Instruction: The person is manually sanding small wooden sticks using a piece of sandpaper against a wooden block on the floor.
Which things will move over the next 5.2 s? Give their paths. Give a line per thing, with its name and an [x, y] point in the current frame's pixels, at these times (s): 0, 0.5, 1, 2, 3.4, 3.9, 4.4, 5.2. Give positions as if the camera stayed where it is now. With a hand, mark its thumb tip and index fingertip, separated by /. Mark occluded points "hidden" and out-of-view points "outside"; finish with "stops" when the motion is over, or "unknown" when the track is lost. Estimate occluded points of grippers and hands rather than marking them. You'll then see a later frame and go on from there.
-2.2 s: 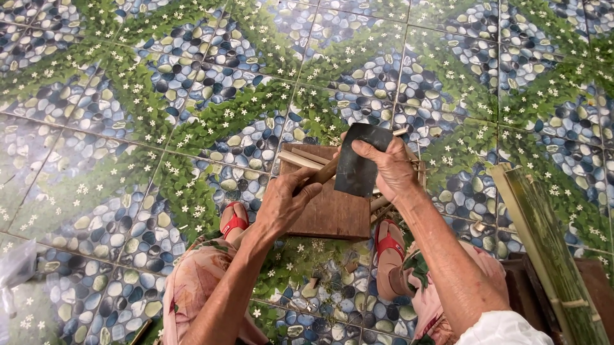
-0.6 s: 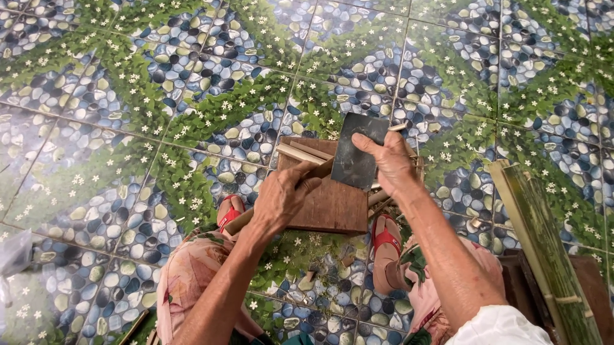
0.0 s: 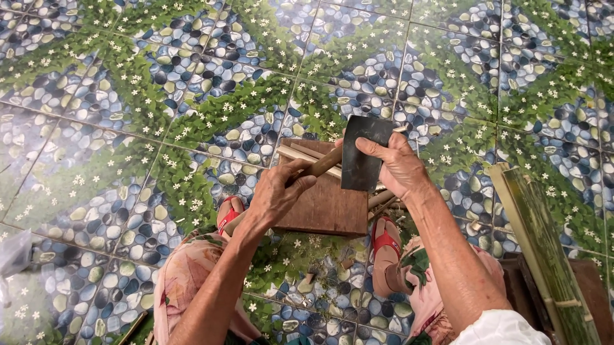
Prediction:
black sandpaper sheet: [366, 153] [363, 156] [378, 136] [309, 226] [313, 212] [315, 205] stops
brown bamboo stick: [293, 184] [294, 185] [294, 184] [279, 178] [282, 170] [285, 163] stops
left hand: [315, 177]/[316, 169] [317, 177]/[319, 169] [318, 176]/[319, 167] [246, 129]/[253, 119] [235, 125]/[234, 127] [231, 126]/[232, 132] [230, 126]/[232, 129] [226, 131]/[226, 129]
right hand: [353, 139]/[354, 132] [351, 141]/[354, 135] [379, 119]/[388, 126] [299, 228]/[308, 226] [301, 209]/[306, 208] [306, 196]/[309, 200] [305, 193]/[307, 194] [304, 194]/[304, 195]

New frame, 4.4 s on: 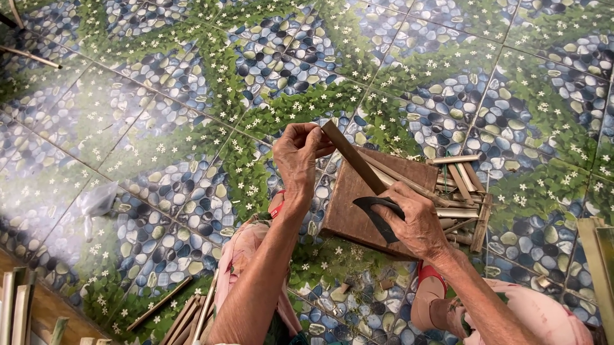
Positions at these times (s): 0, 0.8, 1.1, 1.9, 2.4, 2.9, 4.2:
black sandpaper sheet: [380, 216] [377, 219] [377, 218] [374, 217] [430, 178] [445, 169] [444, 171]
brown bamboo stick: [361, 167] [358, 168] [356, 169] [359, 172] [367, 212] [384, 205] [393, 205]
left hand: [316, 127]/[317, 130] [312, 131]/[312, 129] [305, 130]/[304, 129] [316, 126]/[338, 131] [385, 170]/[392, 183] [395, 192]/[401, 203] [401, 197]/[402, 210]
right hand: [372, 203]/[373, 204] [371, 204]/[371, 204] [369, 206]/[371, 206] [368, 204]/[369, 208] [428, 165]/[433, 159] [442, 153]/[450, 151] [438, 152]/[445, 152]

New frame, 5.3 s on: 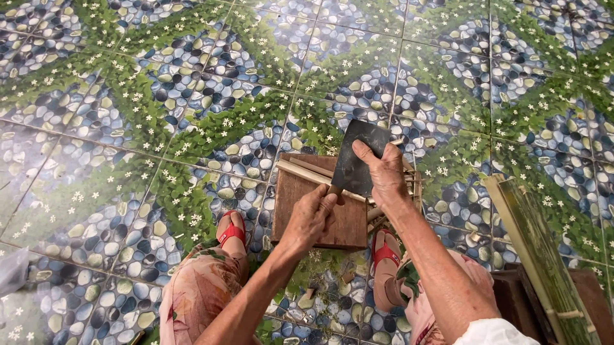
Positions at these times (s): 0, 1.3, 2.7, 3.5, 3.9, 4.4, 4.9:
brown bamboo stick: [326, 203] [318, 199] [306, 196] stops
left hand: [333, 194]/[339, 205] [324, 192]/[331, 203] [316, 192]/[319, 204] [317, 191]/[317, 203] [311, 187]/[315, 201] [312, 188]/[314, 203] [318, 189]/[320, 201]
right hand: [354, 144]/[360, 147] [342, 145]/[349, 144] [350, 153]/[352, 149] [350, 155]/[353, 154] [353, 160]/[353, 157] [348, 152]/[351, 149] [353, 150]/[356, 151]

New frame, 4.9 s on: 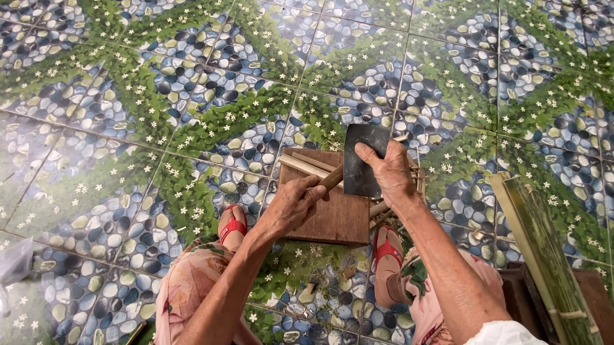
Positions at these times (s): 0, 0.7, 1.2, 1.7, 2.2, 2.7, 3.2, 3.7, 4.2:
brown bamboo stick: [309, 196] [305, 195] [305, 193] [308, 193] [304, 196] [303, 194] [304, 194] [308, 192] [300, 205]
left hand: [322, 187]/[324, 198] [318, 186]/[320, 198] [319, 184]/[321, 198] [321, 185]/[322, 198] [316, 184]/[320, 202] [314, 182]/[320, 200] [316, 181]/[318, 201] [316, 175]/[323, 191] [331, 189]/[324, 188]

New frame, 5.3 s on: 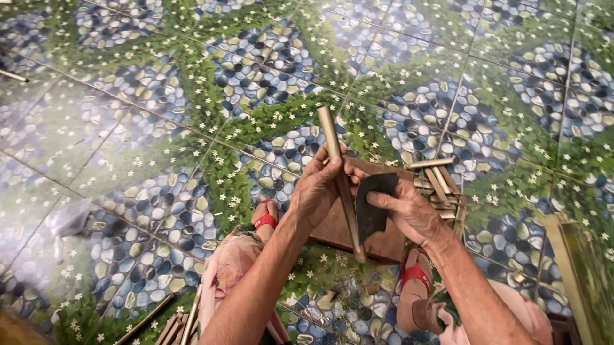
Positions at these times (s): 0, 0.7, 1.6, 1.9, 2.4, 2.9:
black sandpaper sheet: [374, 203] [354, 220] [366, 218] [365, 213] [361, 210] [362, 209]
brown bamboo stick: [342, 184] [337, 178] [339, 172] stops
left hand: [336, 156]/[343, 150] [314, 134]/[321, 133] [311, 130]/[320, 124] [311, 131]/[308, 135] [297, 128]/[308, 136] [289, 127]/[312, 134]
right hand: [365, 192]/[364, 186] [349, 216]/[345, 212] [364, 212]/[354, 209] [358, 204]/[353, 199] stops

